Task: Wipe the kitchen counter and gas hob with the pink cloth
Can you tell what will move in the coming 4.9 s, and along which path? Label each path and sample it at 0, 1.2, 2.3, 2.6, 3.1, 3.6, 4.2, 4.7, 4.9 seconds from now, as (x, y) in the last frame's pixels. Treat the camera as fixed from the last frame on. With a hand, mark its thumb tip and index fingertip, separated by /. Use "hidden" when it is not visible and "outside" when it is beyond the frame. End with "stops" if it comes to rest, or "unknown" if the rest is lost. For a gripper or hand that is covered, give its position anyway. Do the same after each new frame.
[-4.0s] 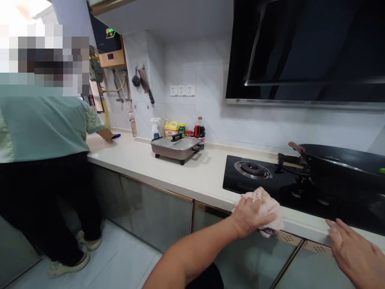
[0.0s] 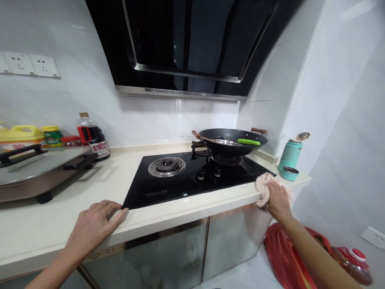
pink cloth: (268, 189) (258, 191) (214, 204) (197, 209) (177, 188) (136, 219) (220, 205) (147, 224) (140, 226)
left hand: (126, 210)/(121, 212) (122, 212)/(121, 212) (121, 213)/(120, 214) (122, 213)/(121, 215) (120, 210)/(121, 205) (100, 205)/(110, 205) (112, 205)/(115, 211) (114, 206)/(119, 206) (111, 209)/(116, 197)
right hand: (260, 198)/(263, 184) (256, 199)/(254, 186) unknown

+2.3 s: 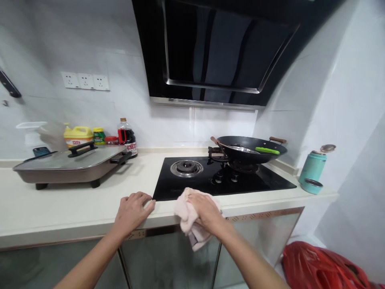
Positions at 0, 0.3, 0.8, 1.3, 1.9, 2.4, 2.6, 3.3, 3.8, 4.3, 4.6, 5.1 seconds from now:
pink cloth: (232, 206) (216, 207) (197, 188) (164, 208) (237, 207) (174, 214) (168, 215) (172, 206) (183, 208) (222, 205) (198, 211) (83, 225)
left hand: (153, 201)/(152, 203) (154, 201)/(152, 204) (153, 198)/(152, 195) (139, 192)/(144, 194) (147, 193)/(147, 199) (148, 194)/(150, 195) (148, 196)/(150, 187) (161, 212)/(160, 194) (181, 225)/(187, 193) (229, 224)/(225, 201) (200, 228)/(197, 207) (67, 246)/(83, 209)

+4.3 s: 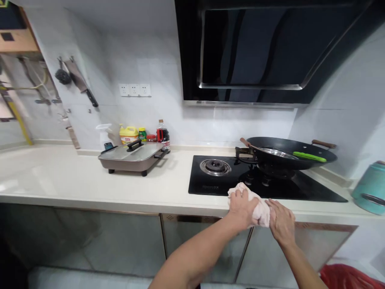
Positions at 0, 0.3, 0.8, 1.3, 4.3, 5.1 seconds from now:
pink cloth: (251, 205) (229, 207) (140, 202) (179, 204) (197, 162) (210, 182)
left hand: (259, 223)/(256, 201) (231, 221)/(227, 202) (132, 214)/(140, 190) (175, 221)/(174, 199) (204, 160)/(203, 158) (223, 186)/(220, 178)
right hand: (271, 210)/(266, 202) (270, 212)/(266, 202) (270, 213)/(267, 202) (270, 213)/(267, 202) (273, 207)/(269, 209) (270, 201)/(266, 202)

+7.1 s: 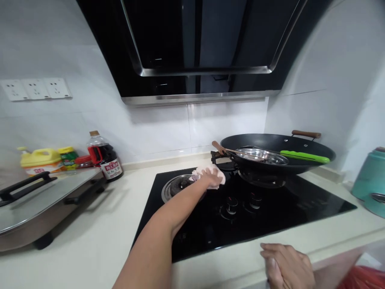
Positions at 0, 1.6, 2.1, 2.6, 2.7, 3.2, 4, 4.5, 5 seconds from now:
pink cloth: (210, 177) (160, 196) (180, 172) (202, 171) (204, 173) (206, 196) (168, 238) (161, 249) (176, 250)
left hand: (224, 177)/(215, 169) (164, 189)/(169, 187) (188, 170)/(182, 166) (212, 174)/(206, 168) (214, 178)/(209, 171) (221, 205)/(216, 194) (156, 239)/(162, 231) (149, 220)/(151, 204) (184, 261)/(190, 234)

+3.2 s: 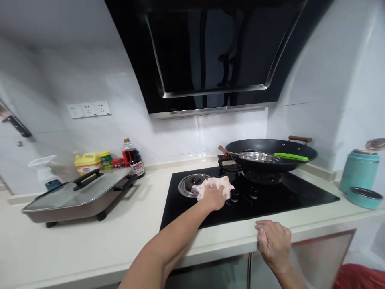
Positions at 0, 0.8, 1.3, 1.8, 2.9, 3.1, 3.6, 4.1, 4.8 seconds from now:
pink cloth: (214, 189) (189, 211) (183, 221) (194, 222) (218, 194) (221, 190) (217, 214) (231, 222) (233, 226)
left hand: (227, 195)/(222, 188) (182, 210)/(184, 208) (174, 201)/(174, 191) (200, 228)/(203, 213) unknown

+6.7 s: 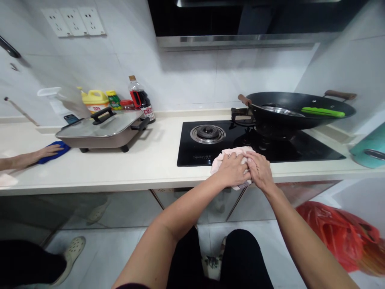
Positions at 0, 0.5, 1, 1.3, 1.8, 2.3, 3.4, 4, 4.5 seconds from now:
pink cloth: (235, 165) (235, 167) (217, 170) (220, 167) (203, 150) (204, 158) (171, 153) (165, 173) (145, 177)
left hand: (252, 172)/(249, 162) (250, 177)/(249, 166) (228, 180)/(229, 166) (232, 169)/(229, 158) (206, 147)/(204, 146) (219, 160)/(214, 148) (174, 147)/(169, 147) (172, 175)/(168, 165) (153, 171)/(149, 162)
right hand: (249, 160)/(242, 155) (255, 156)/(248, 155) (254, 170)/(252, 165) (254, 170)/(251, 166) (254, 171)/(251, 166) (250, 159)/(247, 155) (246, 181)/(244, 171) stops

